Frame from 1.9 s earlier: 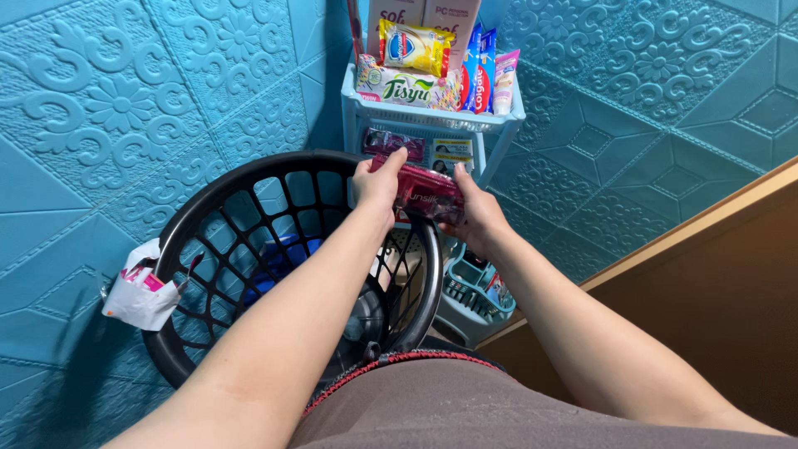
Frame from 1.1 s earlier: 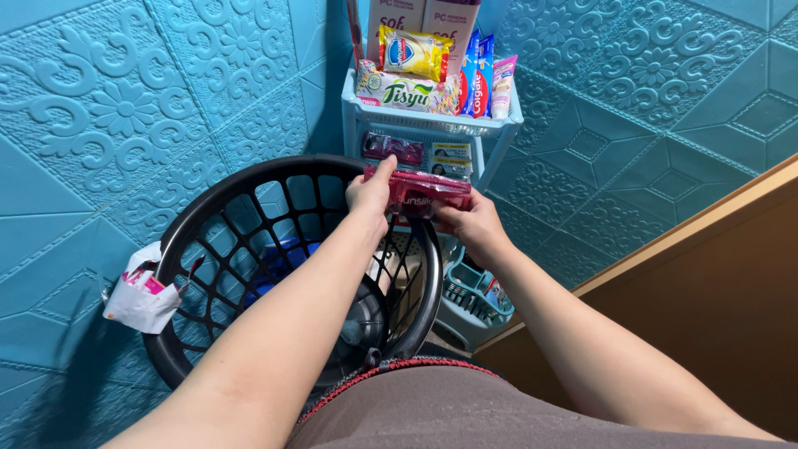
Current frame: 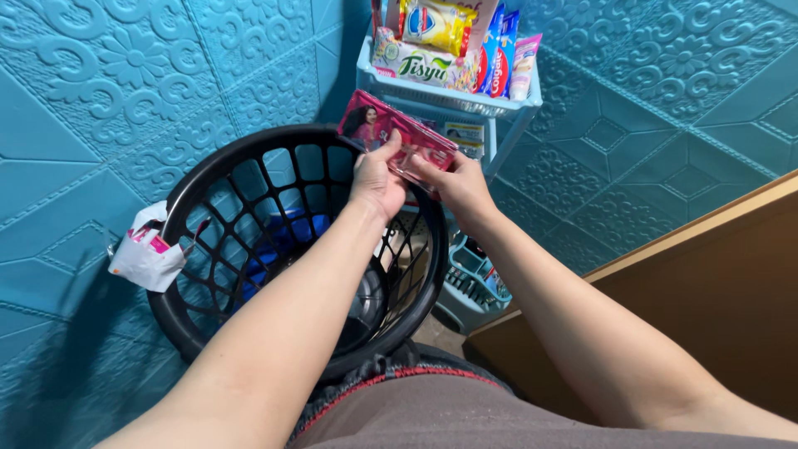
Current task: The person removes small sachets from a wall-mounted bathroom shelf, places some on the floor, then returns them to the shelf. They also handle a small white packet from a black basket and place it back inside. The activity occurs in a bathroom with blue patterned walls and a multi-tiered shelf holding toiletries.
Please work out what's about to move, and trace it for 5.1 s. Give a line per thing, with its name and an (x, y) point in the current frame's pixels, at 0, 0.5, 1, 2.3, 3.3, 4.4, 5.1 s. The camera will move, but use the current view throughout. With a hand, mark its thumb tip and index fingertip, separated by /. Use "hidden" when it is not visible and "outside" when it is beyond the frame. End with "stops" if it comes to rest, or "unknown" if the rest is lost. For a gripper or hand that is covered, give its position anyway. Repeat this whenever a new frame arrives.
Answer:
pink Sunsilk sachet bundle: (398, 138) (376, 131) (369, 127) (354, 137) (401, 127) (445, 132) (422, 143)
small blue sachet: hidden (426, 160) (426, 160) (428, 160) (461, 154) (469, 191) (448, 175)
left hand: (396, 130)/(402, 131) (370, 125)/(375, 124) (362, 122)/(364, 118) (352, 137)/(355, 132) (395, 126)/(396, 121) (420, 129)/(408, 118) (381, 137)/(376, 149)
right hand: (416, 159)/(421, 160) (470, 169)/(467, 169) (441, 174)/(442, 169) (435, 162)/(435, 156) (447, 145)/(448, 142) (462, 163)/(462, 162) (436, 155)/(438, 158)

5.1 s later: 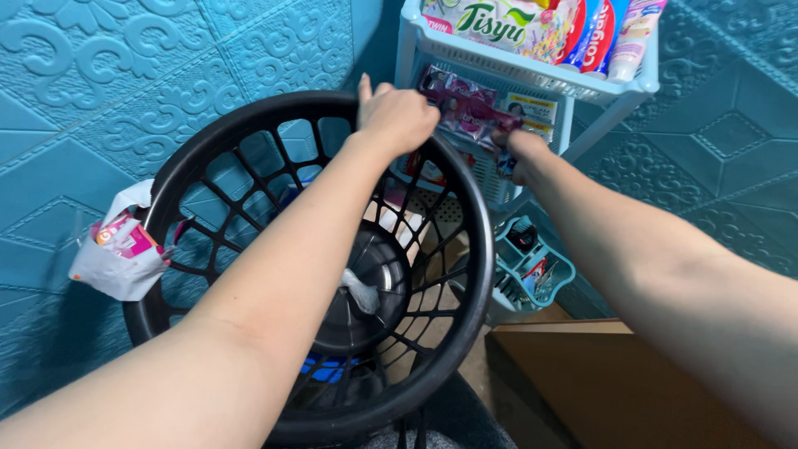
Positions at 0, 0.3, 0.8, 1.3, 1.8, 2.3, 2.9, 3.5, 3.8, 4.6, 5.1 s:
pink Sunsilk sachet bundle: (480, 121) (462, 111) (457, 117) (460, 118) (466, 122) (466, 114) stops
small blue sachet: (506, 162) (496, 145) (487, 142) (489, 146) (496, 135) (488, 128) (503, 113) (465, 96) (455, 91) (477, 91) (477, 91)
left hand: (427, 111)/(418, 125) (439, 111)/(425, 131) (434, 108)/(425, 121) (431, 106)/(423, 121) (431, 103)/(423, 118) (430, 105)/(422, 120) (429, 108)/(422, 123) (429, 104)/(422, 117) (428, 101)/(422, 114) (434, 111)/(425, 123) (457, 115)/(446, 123)
right hand: (494, 132)/(496, 136) (475, 122)/(482, 127) (465, 124)/(486, 125) (463, 136)/(474, 128) (512, 141)/(484, 117) (478, 100)/(480, 102) (512, 104)/(512, 100) (467, 101)/(475, 86) (458, 100)/(458, 89) (484, 134)/(481, 117) (564, 169)/(559, 162)

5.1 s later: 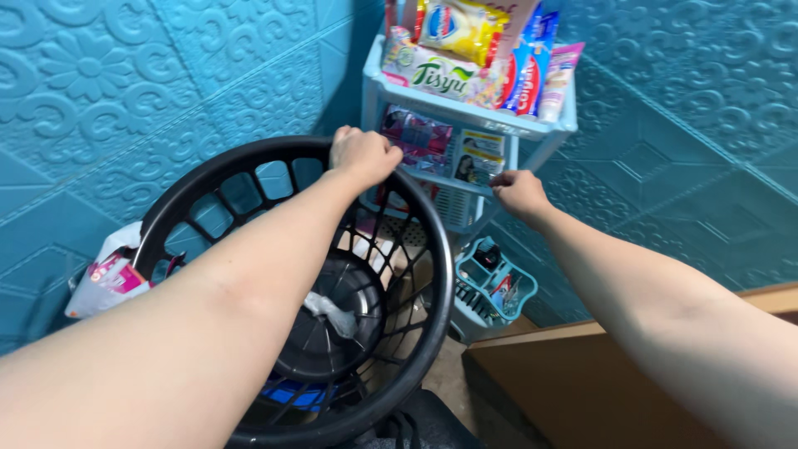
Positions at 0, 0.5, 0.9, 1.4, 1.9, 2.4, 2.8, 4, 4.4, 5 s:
stack of Cream Silk sachets: (480, 157) (480, 157) (480, 157) (480, 155) (481, 154) (482, 150) (477, 152) (502, 187) (466, 192) (408, 226)
black plastic laundry basket: (287, 292) (282, 268) stops
left hand: (397, 152)/(389, 159) (484, 154)/(485, 148) (481, 159)/(478, 160) (474, 157)/(471, 160) (472, 157)/(470, 160) (470, 154)/(470, 157) (465, 152)/(466, 155) (466, 143)/(467, 147) (387, 167)/(444, 183) (347, 187)/(387, 202)
right hand: (498, 191)/(494, 185) (550, 165)/(547, 164) (565, 149)/(539, 162) (566, 142)/(532, 161) (567, 144)/(531, 161) (562, 145)/(533, 162) (559, 157)/(539, 166) (526, 183)/(521, 177) (485, 193)/(500, 179) (398, 255)/(426, 204)

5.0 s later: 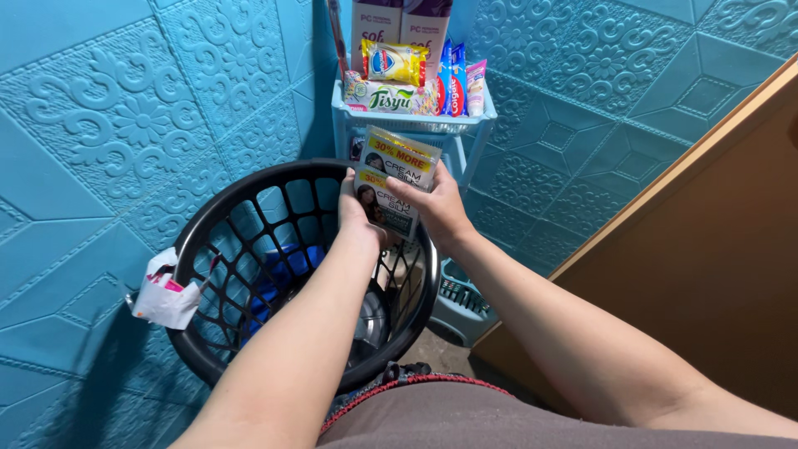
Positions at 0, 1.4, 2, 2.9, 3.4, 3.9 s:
stack of Cream Silk sachets: (394, 181) (394, 184) (359, 205) (374, 195) (395, 175) (387, 174)
left hand: (347, 166)/(377, 172) (367, 188)/(350, 176) (331, 183)/(377, 181) (315, 191)/(351, 198) (365, 176)/(380, 174) (347, 170)/(373, 166)
right hand: (392, 182)/(403, 156) (407, 172)/(404, 170) (419, 176)/(375, 199) (385, 178)/(376, 192) (403, 160)/(397, 161) (407, 150)/(402, 154)

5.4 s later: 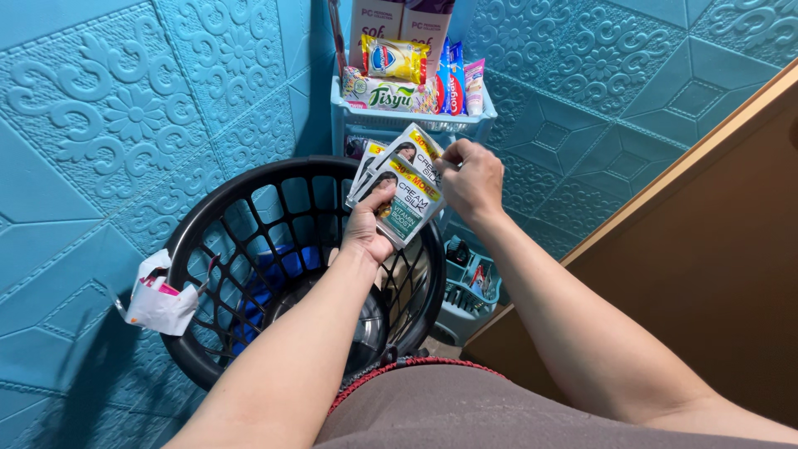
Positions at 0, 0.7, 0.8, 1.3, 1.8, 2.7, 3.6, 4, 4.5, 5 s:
stack of Cream Silk sachets: (399, 188) (397, 188) (398, 188) (387, 190) (376, 188) (382, 187) (375, 186) (380, 186) (387, 191) (393, 192)
left hand: (393, 187)/(397, 177) (392, 190)/(391, 183) (391, 188)/(389, 183) (376, 190)/(377, 179) (364, 182)/(366, 174) (314, 196)/(369, 177) (364, 178)/(375, 173) (366, 178)/(373, 176) (377, 180)/(386, 175) (382, 183)/(390, 175)
right hand: (438, 162)/(446, 162) (432, 159)/(438, 160) (432, 159)/(439, 160) (433, 152)/(434, 154) (454, 157)/(441, 154) (401, 177)/(407, 164) (389, 187)/(396, 168) (401, 170)/(417, 160) (409, 160)/(433, 160) (417, 157)/(418, 163)

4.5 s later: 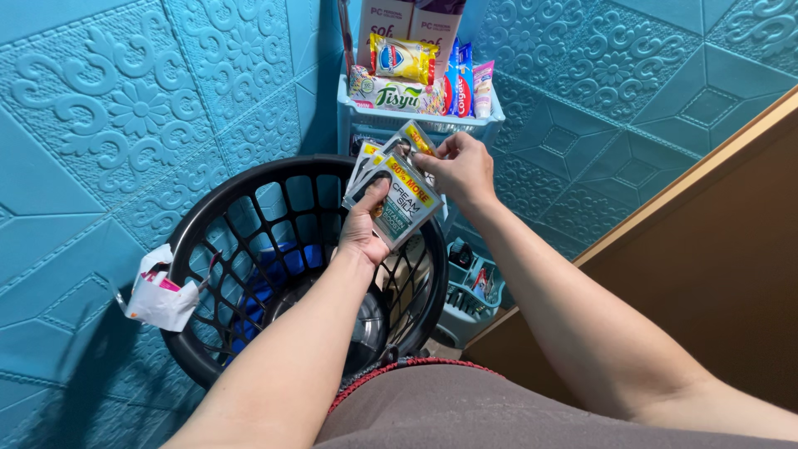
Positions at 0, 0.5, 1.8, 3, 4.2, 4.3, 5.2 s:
stack of Cream Silk sachets: (394, 191) (400, 193) (383, 193) (371, 188) (384, 189) (385, 189) (445, 184)
left hand: (385, 180)/(394, 175) (389, 183)/(398, 176) (352, 178)/(370, 175) (361, 176)/(373, 171) (365, 178)/(378, 177) (367, 179)/(378, 176) (430, 178)/(441, 173)
right hand: (418, 161)/(442, 162) (426, 158)/(427, 164) (473, 133)/(457, 127) (392, 191)/(396, 166) (436, 171)/(442, 167) (438, 174)/(434, 173) (485, 158)/(472, 159)

